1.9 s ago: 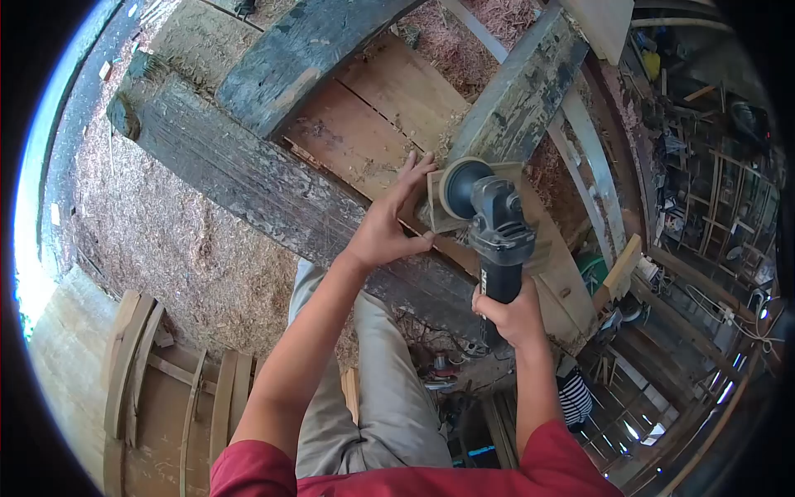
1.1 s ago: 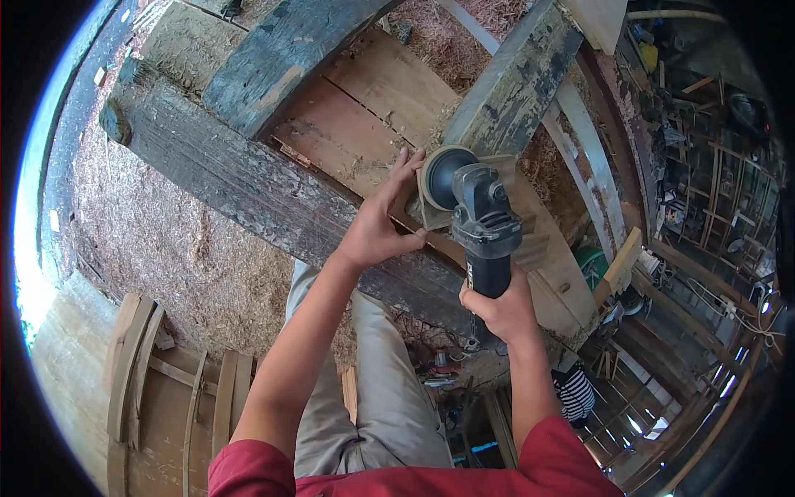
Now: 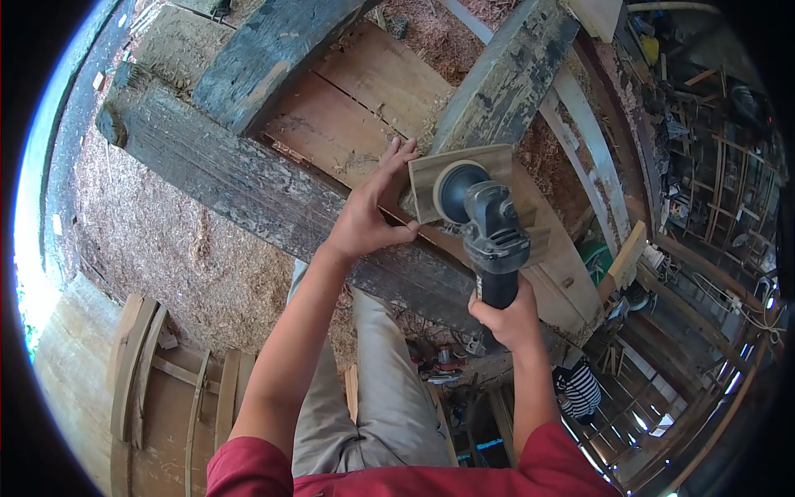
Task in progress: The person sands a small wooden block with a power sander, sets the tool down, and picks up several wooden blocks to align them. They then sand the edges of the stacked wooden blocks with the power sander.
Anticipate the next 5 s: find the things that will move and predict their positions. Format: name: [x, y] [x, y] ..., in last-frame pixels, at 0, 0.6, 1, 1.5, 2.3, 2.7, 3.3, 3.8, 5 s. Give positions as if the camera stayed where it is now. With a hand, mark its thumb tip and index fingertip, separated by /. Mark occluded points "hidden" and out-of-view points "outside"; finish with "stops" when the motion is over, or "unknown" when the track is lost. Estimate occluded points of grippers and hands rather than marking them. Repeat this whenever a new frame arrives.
black power sander: [492, 236] [502, 227] [490, 232] [483, 239] [483, 224] [482, 216] [568, 266] [586, 300] [529, 352]
right hand: [474, 301]/[481, 283] [487, 289]/[491, 273] [482, 289]/[488, 275] [473, 301]/[481, 284] [470, 288]/[477, 273] [468, 281]/[475, 267] [535, 305]/[536, 292] [573, 309]/[566, 307] [510, 365]/[516, 358]

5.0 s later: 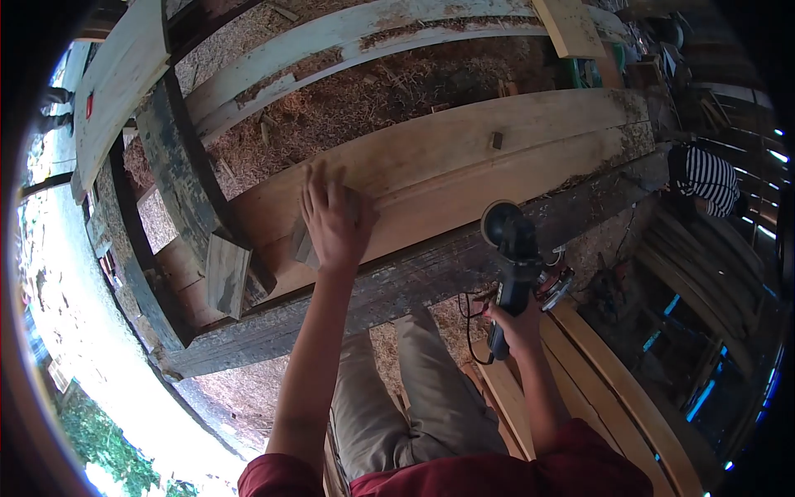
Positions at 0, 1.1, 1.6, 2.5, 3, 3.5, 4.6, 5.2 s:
black power sander: [515, 268] [499, 211] [492, 210] [480, 183] [472, 169] stops
right hand: [490, 307]/[503, 289] [491, 240]/[482, 230] [493, 229]/[474, 221] [467, 201]/[477, 191] [463, 190]/[477, 179] [461, 192]/[472, 179] [460, 194]/[472, 178] [460, 190]/[481, 171]

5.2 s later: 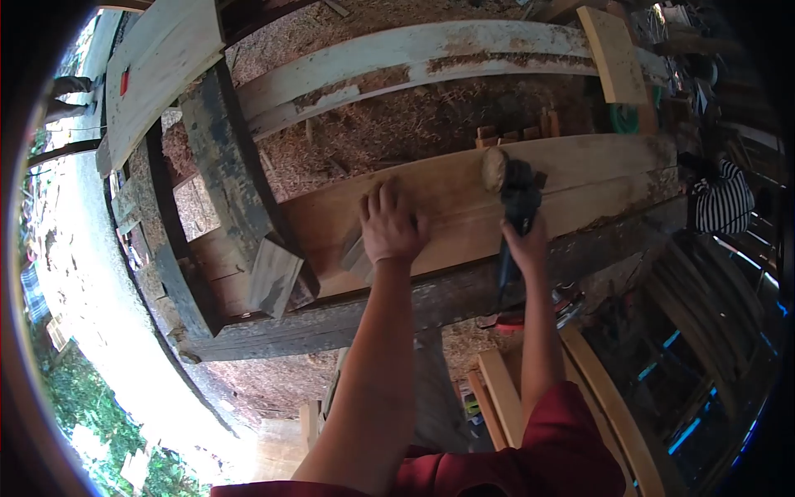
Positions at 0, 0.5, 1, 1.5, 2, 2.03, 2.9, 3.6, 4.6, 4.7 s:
small flat wooden block: [273, 278] [273, 278] [273, 278] [271, 292] [284, 317] [284, 319] [363, 335] [371, 332] [345, 358] [339, 360]
small flat wooden block: [385, 229] [377, 258] [389, 234] [392, 252] [324, 302] [324, 302] [376, 323] [388, 323] [364, 343] [359, 345]
pair of stacked wooden blocks: [356, 251] [356, 251] [356, 251] [356, 251] [356, 251] [356, 251] [356, 251] [356, 251] [385, 272] [388, 277]
left hand: [416, 212]/[402, 188] [349, 274]/[352, 251] [283, 298]/[266, 273] [266, 318]/[264, 305] [292, 346]/[282, 337] [293, 347]/[284, 338] [357, 345]/[347, 303] [372, 339]/[355, 296] [340, 357]/[322, 322] [335, 358]/[316, 325]
right hand: [504, 224]/[524, 207] [412, 283]/[433, 264] [372, 263]/[406, 250] [382, 287]/[401, 271] [330, 343]/[333, 309] [332, 344]/[335, 309] [374, 364]/[381, 316] [383, 360]/[385, 314] [401, 275]/[374, 251] [405, 281]/[384, 259]

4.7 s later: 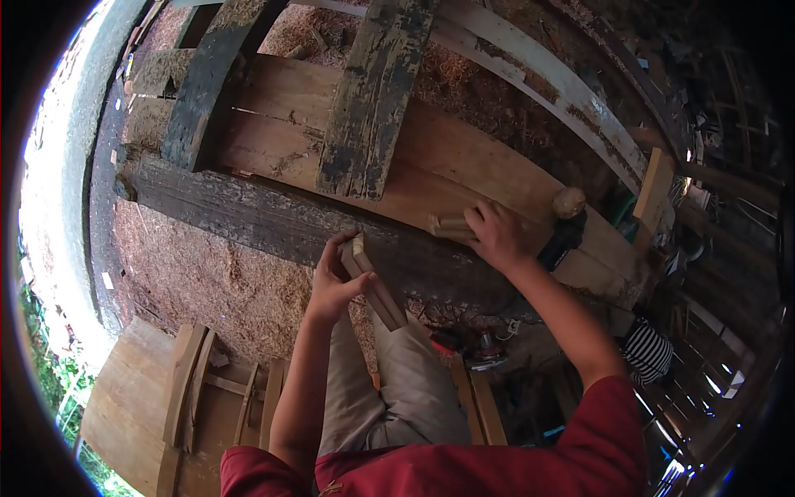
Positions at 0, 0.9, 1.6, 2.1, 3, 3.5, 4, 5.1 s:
small flat wooden block: [366, 283] [358, 309] [369, 344] [399, 288] [372, 276] [385, 289] [382, 286] [369, 286]
small flat wooden block: [379, 280] [374, 304] [386, 344] [409, 289] [376, 264] [389, 277] [385, 276] [373, 276]
pair of stacked wooden blocks: [458, 227] [418, 284] [409, 320] [414, 279] [381, 247] [391, 260] [383, 260] [379, 259]
left hand: [375, 277]/[355, 230] [370, 298]/[359, 225] [395, 341]/[388, 268] [415, 278]/[407, 245] [361, 256]/[349, 225] [362, 257]/[359, 229] [355, 253]/[367, 245] [356, 253]/[362, 247]
right hand: [466, 240]/[470, 210] [431, 284]/[442, 252] [425, 342]/[440, 311] [394, 336]/[437, 277] [392, 284]/[391, 253] [430, 298]/[442, 250] [430, 272]/[425, 259] [380, 301]/[395, 258]

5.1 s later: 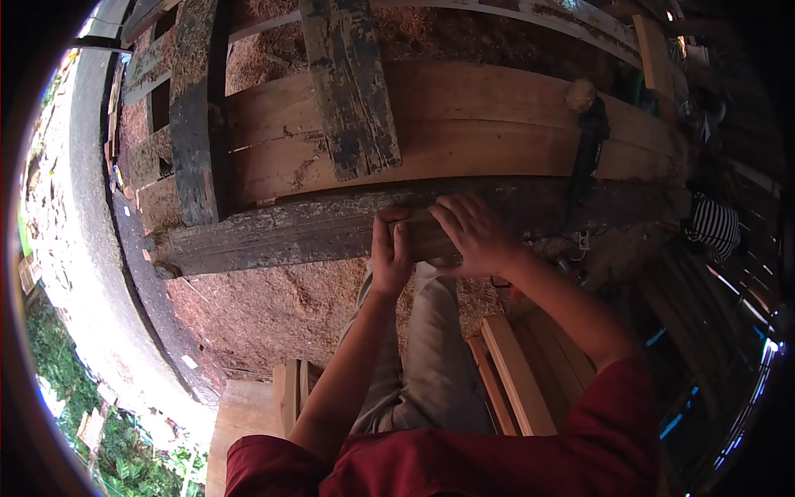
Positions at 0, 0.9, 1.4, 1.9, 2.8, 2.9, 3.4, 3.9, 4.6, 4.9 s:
small flat wooden block: [425, 248] [456, 135] [454, 90] [458, 102] [454, 94] [455, 95] [453, 94] [455, 103] [432, 193] [418, 204]
small flat wooden block: [425, 237] [461, 125] [455, 81] [458, 92] [453, 86] [455, 86] [454, 85] [450, 89] [447, 195] [430, 198]
pair of stacked wooden blocks: [426, 221] [469, 114] [459, 69] [461, 79] [453, 73] [455, 73] [455, 73] [456, 74] [472, 187] [447, 185]
left hand: [400, 223]/[403, 215] [346, 129]/[356, 121] [378, 164]/[397, 164] [393, 136]/[408, 137] [441, 88]/[419, 84] [440, 88]/[419, 83] [423, 98]/[412, 102] [393, 186]/[390, 173] [446, 269]/[404, 207] [368, 293]/[337, 225]
right hand: [442, 259]/[438, 211] [463, 148]/[493, 111] [467, 102]/[477, 58] [475, 114]/[476, 67] [460, 104]/[472, 66] [460, 103]/[472, 66] [460, 107]/[470, 65] [461, 121]/[476, 79] [483, 182]/[446, 182] [464, 168]/[408, 197]

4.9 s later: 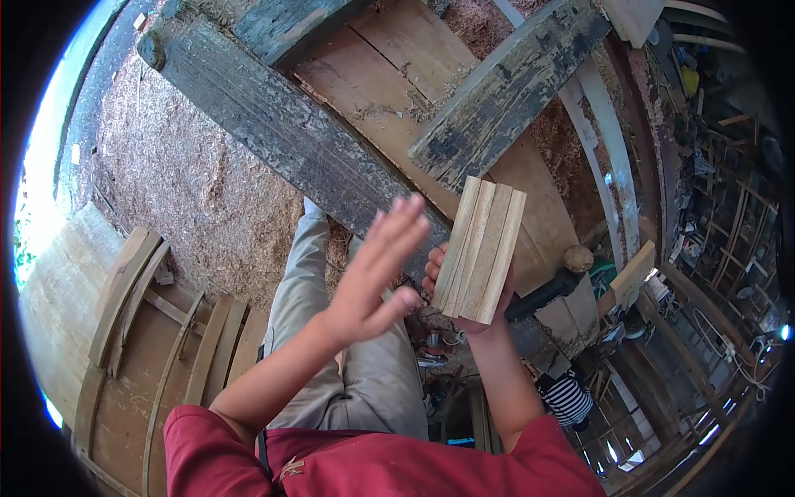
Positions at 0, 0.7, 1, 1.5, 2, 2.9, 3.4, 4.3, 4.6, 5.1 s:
small flat wooden block: [456, 244] [420, 251] [409, 297] [423, 308] [425, 277] [431, 263] [411, 280] [459, 227] [465, 228] [508, 248]
small flat wooden block: [470, 248] [435, 254] [426, 302] [440, 312] [440, 281] [444, 266] [421, 287] [460, 235] [467, 235] [506, 257]
pair of stacked wooden blocks: [492, 253] [462, 260] [456, 302] [469, 311] [465, 286] [468, 271] [453, 294] [456, 278] [460, 280] [498, 287]
left hand: [424, 309]/[424, 217] [418, 337]/[436, 169] [389, 364]/[449, 174] [425, 353]/[476, 248] [468, 226]/[472, 208] [470, 196]/[476, 194] [479, 227]/[475, 201] [458, 274]/[443, 220] [465, 271]/[454, 225] [492, 305]/[501, 254]
right hand: [513, 255]/[454, 232] [491, 259]/[429, 237] [477, 301]/[423, 262] [480, 304]/[425, 263] [477, 284]/[424, 261] [486, 264]/[429, 242] [470, 317]/[439, 272] [448, 306]/[450, 256] [457, 303]/[456, 263] [489, 317]/[490, 277]

